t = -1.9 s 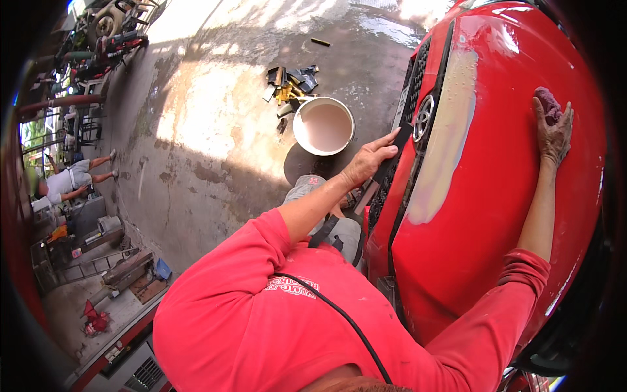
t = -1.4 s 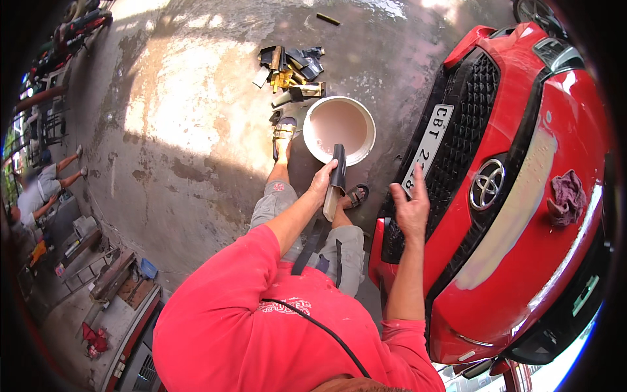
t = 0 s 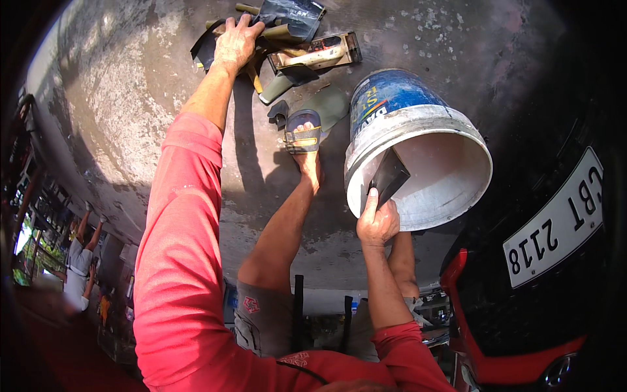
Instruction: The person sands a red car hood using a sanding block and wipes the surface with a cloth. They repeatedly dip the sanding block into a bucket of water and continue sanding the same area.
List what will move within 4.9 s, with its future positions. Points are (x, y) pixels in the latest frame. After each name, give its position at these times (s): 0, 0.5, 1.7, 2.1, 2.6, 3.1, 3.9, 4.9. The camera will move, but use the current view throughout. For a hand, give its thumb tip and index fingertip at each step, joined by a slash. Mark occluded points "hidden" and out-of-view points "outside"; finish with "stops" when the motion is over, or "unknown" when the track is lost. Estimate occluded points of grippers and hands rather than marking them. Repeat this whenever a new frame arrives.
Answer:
black folded sandpaper sheet: (389, 176) (384, 163) (394, 168) (390, 161) (420, 174) (425, 181) (532, 130) (490, 79)
bunch of yellow and black sandpaper: (223, 47) (200, 137) (421, 186) (421, 186) (421, 186) (421, 186) hidden hidden
wooden-handled sanding plane: (315, 55) (315, 55) (325, 49) (342, 123) (393, 186) (393, 186) (393, 186) hidden
bunch of dark sandpaper sheets: (292, 17) (292, 17) (292, 17) (292, 17) (292, 17) (292, 17) (292, 17) outside
yellow sanding stick: hidden (283, 107) (283, 107) (283, 107) (283, 107) (338, 122) (421, 206) hidden
left hand: (248, 43)/(262, 23) (194, 151)/(182, 138) (298, 69)/(298, 47) (310, 184)/(300, 150) (290, 105)/(281, 98) (328, 97)/(331, 87) (357, 183)/(359, 119) outside
right hand: (370, 189)/(374, 190) (369, 181)/(372, 182) (370, 179)/(371, 178) (382, 174)/(370, 172) (414, 192)/(418, 192) (415, 198)/(416, 199) (516, 144)/(507, 127) (481, 89)/(476, 111)

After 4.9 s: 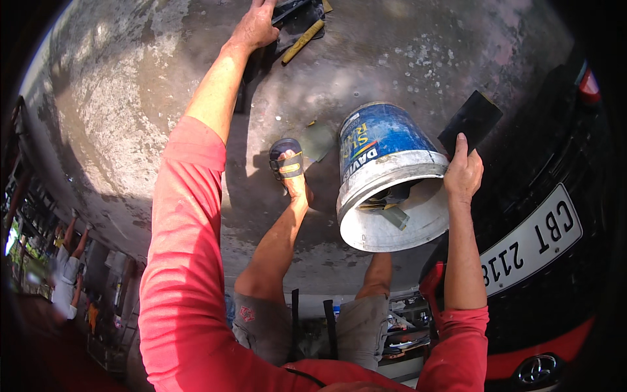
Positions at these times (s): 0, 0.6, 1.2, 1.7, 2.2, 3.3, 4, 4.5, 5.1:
black folded sandpaper sheet: (471, 122) (458, 116) (447, 111) (455, 133) (453, 127) (482, 120) (476, 114) (457, 108) (471, 117)
black rectangular sanding block: (233, 91) (233, 91) (233, 91) (233, 91) (233, 91) (233, 91) (233, 91) (233, 91) (257, 122)
bunch of dark sandpaper sheets: (293, 14) (374, 214) (378, 214) (378, 214) (378, 214) (378, 214) (378, 214) hidden hidden
small pale green sandpaper: (212, 108) (212, 108) (212, 108) (212, 108) (212, 108) (211, 99) (318, 133) (379, 219) (401, 184)
gray-green sandpaper sheet: (317, 140) (317, 140) (317, 140) (317, 140) (317, 140) (317, 140) (319, 149) (371, 258) (381, 207)
yellow sanding stick: (303, 41) (303, 41) (303, 41) (303, 41) (370, 94) hidden hidden hidden hidden
dark olive sanding stick: hidden hidden outside (372, 2) (384, 81) hidden hidden hidden hidden
left hand: (277, 17)/outside (345, 222)/(347, 204) (320, 155)/(318, 114) outside (352, 88)/(355, 79) (216, 103)/(205, 107) (309, 139)/(308, 136) (355, 257)/(361, 237) (266, 126)/(258, 116)
right hand: (462, 133)/(455, 150) (452, 129)/(449, 140) (442, 127)/(434, 134) (445, 145)/(440, 155) (445, 141)/(438, 152) (478, 129)/(461, 139) (465, 124)/(456, 133) (451, 123)/(445, 127) (462, 124)/(460, 133)

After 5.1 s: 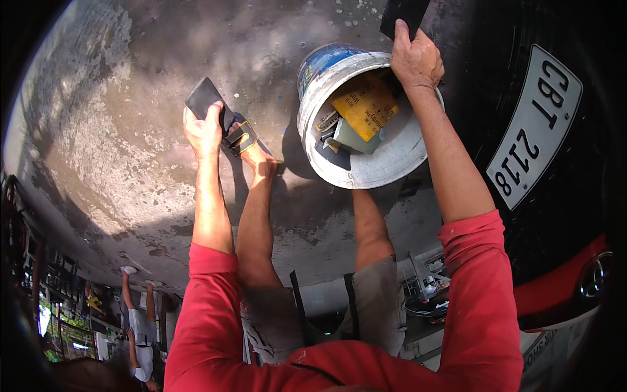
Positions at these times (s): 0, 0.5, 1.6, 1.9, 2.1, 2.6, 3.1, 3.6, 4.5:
black folded sandpaper sheet: (405, 14) (376, 91) (381, 201) (356, 147) (350, 148) (336, 134) (319, 118) (347, 87) (400, 266)
black rectangular sanding block: (208, 103) (347, 101) (352, 142) (354, 156) (350, 153) (334, 139) (315, 123) hidden hidden
black sanding block with yellow edge: hidden hidden hidden (407, 180) (407, 180) (409, 179) (414, 175) (374, 90) hidden
left hand: (216, 103)/(208, 99) (343, 110)/(338, 99) (385, 200)/(376, 178) (345, 157)/(367, 139) (331, 152)/(366, 142) unknown
right hand: (396, 21)/(404, 35) (357, 103)/(360, 103) (370, 245)/(375, 221) (388, 207)/(385, 205) (398, 188)/(394, 192) (404, 179)/(405, 180) (408, 185)/(415, 173) (349, 119)/(344, 98) (390, 298)/(423, 238)

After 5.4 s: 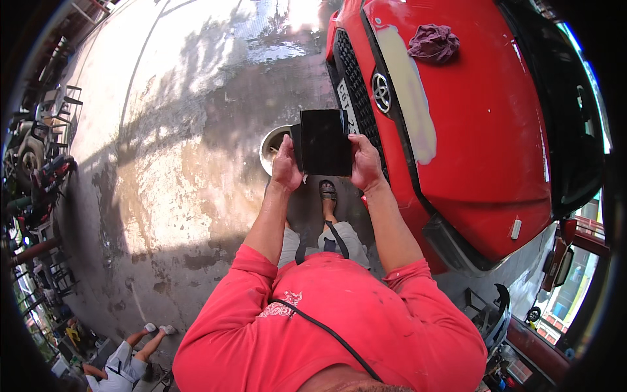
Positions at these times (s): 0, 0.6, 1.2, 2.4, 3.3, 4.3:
purple cloth: (433, 43) (433, 43) (381, 57) (312, 161) (462, 101) (482, 109)
black folded sandpaper sheet: (325, 142) (332, 135) (300, 136) (304, 160) (405, 99) (365, 11)
left hand: (281, 134)/(308, 130) (319, 122)/(338, 121) (284, 131)/(305, 119) (298, 151)/(301, 158) (416, 102)/(403, 78) (375, 21)/(364, 10)
right hand: (349, 135)/(342, 136) (350, 129)/(349, 119) (374, 68)/(381, 55) (430, 126)/(448, 91) (447, 113)/(460, 83) (474, 118)/(498, 103)

